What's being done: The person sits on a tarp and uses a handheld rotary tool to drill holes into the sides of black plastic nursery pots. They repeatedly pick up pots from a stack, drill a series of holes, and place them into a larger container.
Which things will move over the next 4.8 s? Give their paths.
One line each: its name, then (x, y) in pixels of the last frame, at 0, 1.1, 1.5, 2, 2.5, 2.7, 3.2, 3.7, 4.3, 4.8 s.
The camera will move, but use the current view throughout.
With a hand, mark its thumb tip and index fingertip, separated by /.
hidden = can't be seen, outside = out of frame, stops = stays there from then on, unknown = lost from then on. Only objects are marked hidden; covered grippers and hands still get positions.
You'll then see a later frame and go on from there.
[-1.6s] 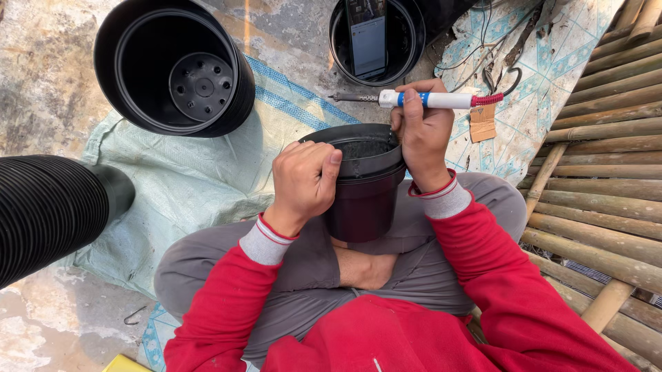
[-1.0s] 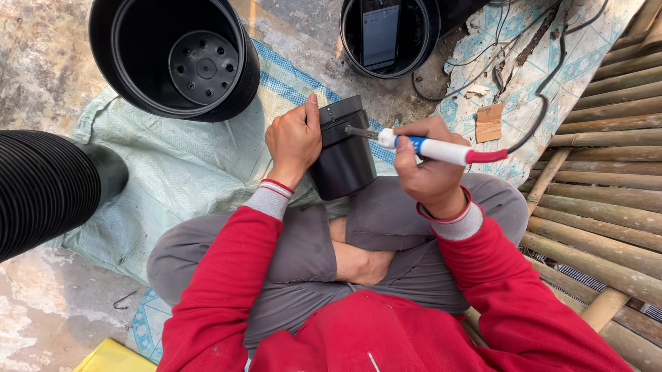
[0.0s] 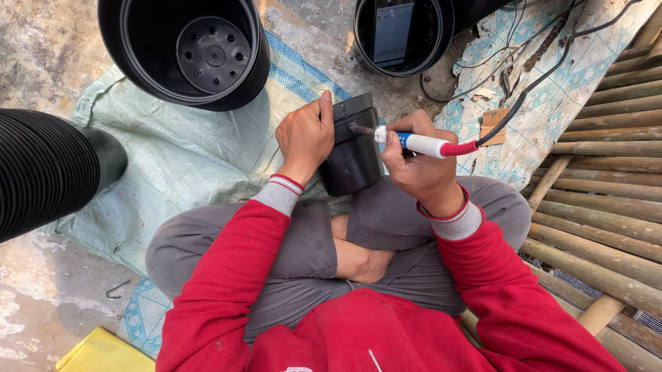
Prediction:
white and blue soldering iron: (408, 141) (512, 153) (634, 109) (587, 93) (569, 91) (563, 96) (542, 93) (551, 94) (550, 96) (556, 98)
worn gray-black plastic pot: (345, 124) (344, 118) (243, 103) (196, 72) (131, 30) (99, 9) (170, 62) (170, 62) (178, 21) (156, 4)
black plastic nursery pot: (350, 155) (348, 151) (262, 151) hidden hidden hidden hidden hidden hidden hidden
left hand: (329, 94)/(326, 122) (313, 87)/(315, 109) (121, 157)/(161, 129) unknown
right hand: (388, 131)/(394, 131) (490, 134)/(484, 124) outside/(636, 110) (624, 94)/(593, 100) (597, 85)/(576, 95) (587, 84)/(564, 95) (560, 83)/(544, 95) (571, 88)/(550, 98) stops

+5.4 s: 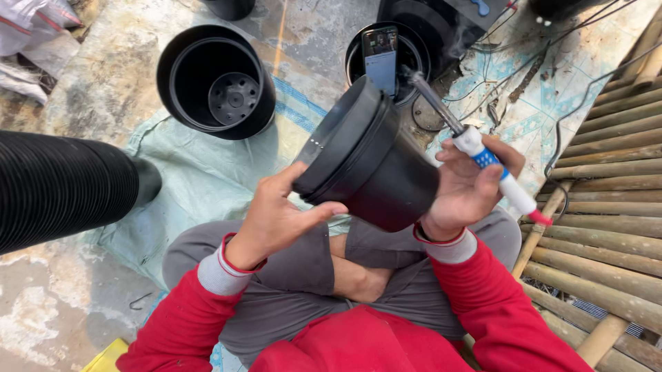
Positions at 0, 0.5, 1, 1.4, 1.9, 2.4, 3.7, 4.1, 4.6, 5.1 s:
white and blue soldering iron: (478, 151) (421, 125) (406, 139) (391, 144) (431, 134) (406, 155) (382, 155) (377, 156) (425, 158) (414, 120)
worn gray-black plastic pot: (346, 142) (360, 186) (349, 179) (349, 176) (347, 159) (338, 150) (338, 152) (339, 152) (338, 150) (355, 160)
black plastic nursery pot: (381, 167) (371, 227) (353, 217) (352, 212) (351, 188) (340, 177) (339, 179) (339, 181) (341, 178) (350, 204)
left hand: (342, 207)/(328, 174) (326, 238)/(313, 206) (324, 204)/(319, 173) (350, 184)/(331, 176) (332, 143)/(319, 162) (325, 134)/(315, 156) (327, 136)/(317, 158) (326, 137)/(317, 158) (318, 134)/(311, 154) (274, 131)/(307, 125)
right hand: (501, 169)/(491, 139) (433, 122)/(415, 113) (402, 135)/(397, 128) (380, 139)/(380, 134) (414, 126)/(416, 123) (390, 145)/(394, 149) (365, 149)/(373, 153) (360, 152)/(368, 154) (404, 144)/(406, 146) (429, 115)/(411, 116)

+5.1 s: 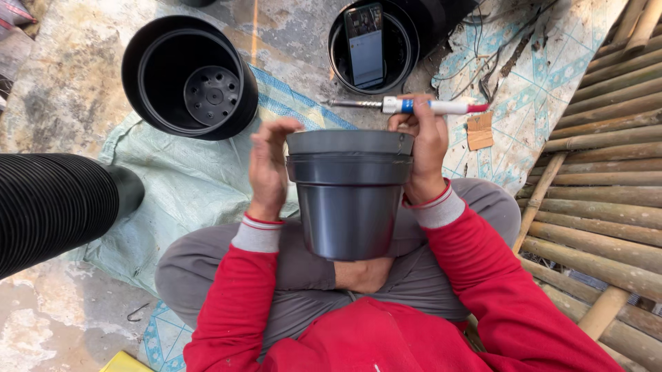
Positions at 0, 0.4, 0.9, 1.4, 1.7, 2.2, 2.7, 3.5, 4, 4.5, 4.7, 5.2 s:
white and blue soldering iron: (408, 105) (393, 117) (392, 151) (382, 151) (372, 156) (366, 154) (371, 154) (395, 106) (396, 117) (398, 150) (384, 159) (378, 157)
worn gray-black plastic pot: (350, 155) (350, 163) (328, 142) (329, 143) (329, 143) (331, 142) (330, 142) (341, 134) (349, 166) (328, 143) stops
black plastic nursery pot: (350, 205) (357, 201) (337, 174) (338, 174) (338, 175) (338, 175) (338, 175) (347, 191) (355, 207) (335, 177) stops
left hand: (260, 131)/(294, 121) (332, 151)/(325, 174) (304, 122)/(307, 149) (307, 122)/(311, 149) (310, 124)/(312, 149) (310, 124)/(309, 147) (309, 124)/(309, 144) (261, 134)/(288, 129) (321, 152)/(315, 176) (304, 122)/(308, 146) stops
right hand: (423, 99)/(404, 101) (390, 111)/(387, 109) (377, 142)/(381, 143) (365, 143)/(370, 146) (356, 147)/(363, 150) (349, 147)/(358, 150) (361, 143)/(367, 147) (419, 92)/(396, 91) (391, 109)/(386, 106) (384, 143)/(386, 142) (367, 150)/(370, 150) (361, 151)/(365, 150)

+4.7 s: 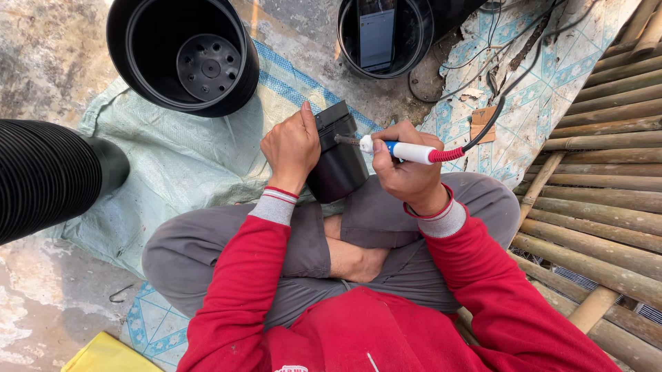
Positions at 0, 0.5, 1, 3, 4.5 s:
white and blue soldering iron: (393, 149) (387, 146) (377, 143) (509, 75) (484, 87)
worn gray-black plastic pot: (329, 127) (329, 127) (329, 129) hidden (156, 57)
black plastic nursery pot: (335, 163) (335, 162) (336, 164) outside hidden
right hand: (376, 138)/(379, 138) (369, 138)/(373, 138) (359, 136)/(364, 139) (532, 71)/(511, 82) (497, 74)/(488, 89)

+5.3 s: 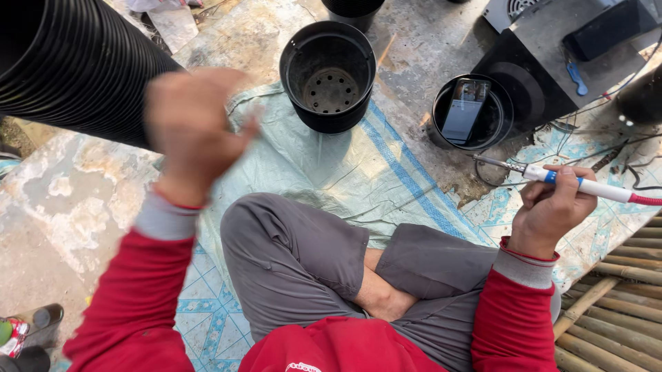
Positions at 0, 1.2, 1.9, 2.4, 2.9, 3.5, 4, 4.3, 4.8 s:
white and blue soldering iron: (554, 178) (542, 201) (500, 171) (508, 175) (473, 196) (465, 195) (458, 192) (449, 192) (443, 191)
worn gray-black plastic pot: (328, 72) (418, 156) (433, 195) (421, 189) (406, 178) stops
black plastic nursery pot: (329, 85) (437, 182) (421, 229) (413, 220) (402, 207) stops
left hand: (257, 111)/(245, 81) (387, 166)/(375, 147) (424, 180)/(413, 180) (414, 170)/(395, 185) (397, 151)/(386, 175) (402, 153)/(388, 178) stops
right hand: (570, 168)/(557, 176) (557, 207)/(550, 186) (504, 166)/(493, 162) (504, 168)/(500, 165) (461, 185)/(462, 185) (454, 185)/(456, 186) (445, 183)/(448, 184) (437, 181)/(441, 184) (432, 181)/(437, 184)

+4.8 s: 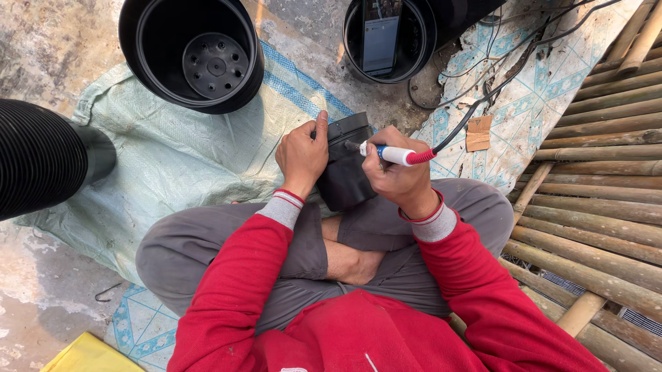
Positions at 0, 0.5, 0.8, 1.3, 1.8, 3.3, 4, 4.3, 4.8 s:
white and blue soldering iron: (383, 152) (438, 150) (440, 99) (419, 121) (421, 154) (382, 151) (450, 148) (435, 97) (424, 112)
worn gray-black plastic pot: (340, 136) (340, 137) (356, 136) (356, 156) (335, 132) (334, 131) (334, 129) (357, 132) (365, 155)
black plastic nursery pot: (344, 173) (345, 173) (359, 190) (359, 198) (340, 167) (339, 166) (339, 165) (363, 186) (368, 196)
left hand: (325, 114)/(322, 146) (323, 113)/(319, 139) (282, 108)/(308, 134) (343, 147)/(344, 149) (313, 107)/(312, 134) (315, 108)/(314, 137) (313, 109)/(308, 138) (282, 108)/(304, 140) (352, 151)/(347, 159)
right hand: (368, 144)/(374, 146) (426, 132)/(425, 130) (451, 95)/(432, 91) (411, 110)/(406, 108) (408, 145)/(406, 141) (366, 143)/(373, 144) (433, 133)/(431, 128) (450, 94)/(428, 87) (423, 105)/(415, 103)

